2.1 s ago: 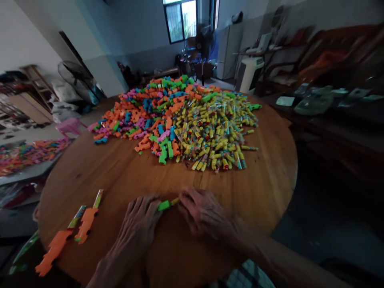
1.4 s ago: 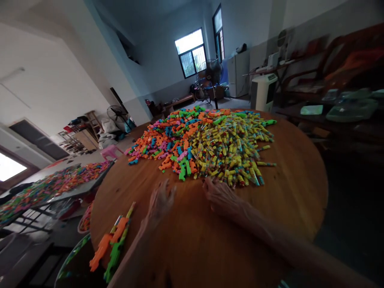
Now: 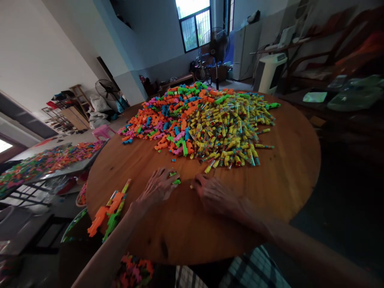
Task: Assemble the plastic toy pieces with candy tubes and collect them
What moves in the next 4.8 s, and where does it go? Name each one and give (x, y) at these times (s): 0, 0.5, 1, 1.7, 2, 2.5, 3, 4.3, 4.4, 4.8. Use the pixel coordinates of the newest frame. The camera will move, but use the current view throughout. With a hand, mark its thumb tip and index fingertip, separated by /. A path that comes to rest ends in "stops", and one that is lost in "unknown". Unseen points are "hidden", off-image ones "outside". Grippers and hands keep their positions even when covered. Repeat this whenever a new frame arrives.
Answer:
green toy car: (173, 179) hidden hidden hidden hidden hidden hidden (118, 209) stops
yellow candy tube: (193, 186) (192, 180) (191, 177) hidden hidden hidden hidden hidden hidden (135, 195)
left hand: (174, 183)/(180, 176) (185, 177)/(185, 183) (186, 177)/(185, 184) (186, 176)/(185, 182) (186, 176)/(185, 183) (186, 176)/(184, 182) (183, 176)/(184, 184) (171, 160)/(162, 151) (174, 158)/(161, 149) (172, 156)/(168, 150)
right hand: (201, 191)/(196, 189) (201, 186)/(195, 185) (198, 186)/(194, 185) (195, 186)/(197, 190) (195, 186)/(196, 190) (197, 187)/(193, 187) (194, 187)/(193, 191) (201, 181)/(197, 179) stops

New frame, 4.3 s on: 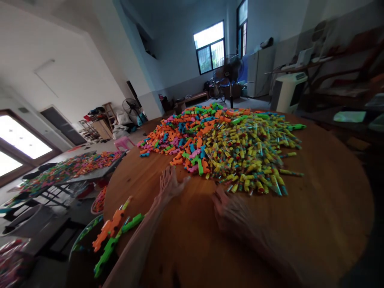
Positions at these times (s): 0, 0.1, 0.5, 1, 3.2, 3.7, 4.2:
yellow candy tube: hidden hidden hidden hidden hidden (239, 226) (228, 229)
left hand: (187, 178)/(178, 167) (189, 176)/(177, 164) (187, 173)/(183, 166) (187, 171)/(185, 164) unknown

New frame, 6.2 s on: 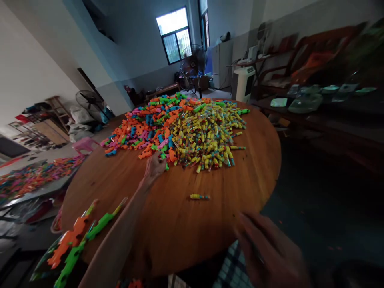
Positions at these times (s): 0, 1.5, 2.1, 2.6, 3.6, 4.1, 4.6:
yellow candy tube: (199, 197) (181, 192) (181, 193) (181, 191) (169, 197) (162, 200) (143, 206)
green toy car: (164, 162) (160, 190) (161, 191) (158, 188) (158, 190) (143, 195) (124, 202)
left hand: (165, 160)/(165, 157) (166, 185)/(165, 189) (166, 185)/(165, 190) (171, 190)/(166, 190) (168, 189)/(164, 191) (151, 192)/(150, 191) (132, 200)/(132, 198)

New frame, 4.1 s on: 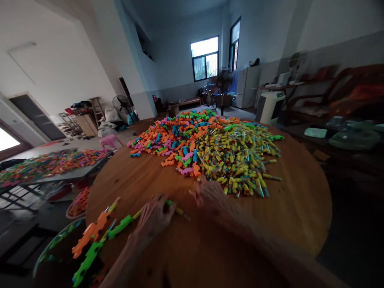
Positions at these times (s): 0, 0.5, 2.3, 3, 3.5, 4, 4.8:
yellow candy tube: (182, 214) (162, 214) (134, 207) stops
green toy car: (168, 204) (150, 205) (117, 213) stops
orange toy car: (196, 170) (195, 168) (188, 205) (183, 203) (183, 202) (183, 200) (185, 199)
yellow candy tube: hidden hidden hidden (199, 173) (194, 198) (192, 198) hidden
left hand: (174, 202)/(172, 200) (155, 206)/(154, 203) (181, 207)/(187, 208) (183, 204)/(186, 202) (184, 205)/(185, 203) (183, 204)/(184, 203) (180, 205)/(184, 197)
right hand: (196, 191)/(198, 191) (195, 179)/(192, 174) (196, 204)/(196, 205) (202, 185)/(197, 180) (204, 200)/(196, 196) (197, 201)/(195, 202) (202, 209)/(195, 206)

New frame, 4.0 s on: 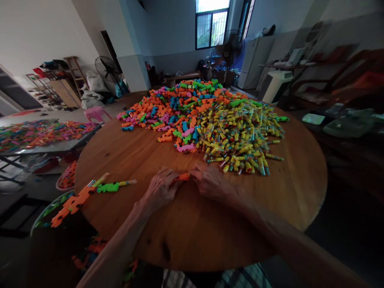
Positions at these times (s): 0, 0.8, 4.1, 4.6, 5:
orange toy car: (182, 177) (184, 177) hidden (134, 184) (134, 184)
yellow candy tube: (192, 174) hidden hidden (147, 169) (147, 169)
pink toy car: (187, 148) (187, 148) hidden hidden (184, 177)
right hand: (196, 178)/(193, 179) (200, 185)/(193, 183) (357, 244)/(331, 222) outside/(374, 264) (236, 180)/(225, 170)

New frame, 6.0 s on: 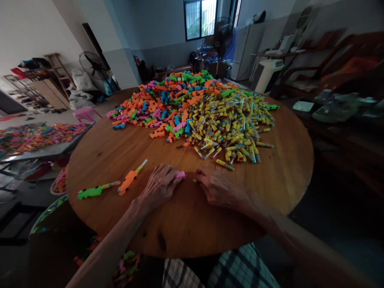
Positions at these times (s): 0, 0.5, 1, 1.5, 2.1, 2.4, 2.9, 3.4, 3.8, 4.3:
pink toy car: (179, 175) (179, 175) (180, 174) (178, 176) (143, 186) (125, 191) stops
yellow candy tube: (194, 179) (188, 173) hidden hidden hidden (133, 172) stops
yellow candy tube: hidden hidden hidden hidden hidden hidden hidden (186, 139) (194, 170) (199, 172)
left hand: (181, 178)/(181, 176) (180, 178)/(181, 177) (181, 178)/(179, 178) (178, 178)/(182, 172) (150, 178)/(150, 169) (182, 151)/(184, 144) (190, 141)/(188, 140) (184, 141)/(184, 146) (188, 173)/(188, 176) (192, 155)/(199, 147)
right hand: (205, 186)/(196, 184) (198, 182)/(189, 178) (197, 183)/(191, 182) (194, 187)/(187, 182) unknown

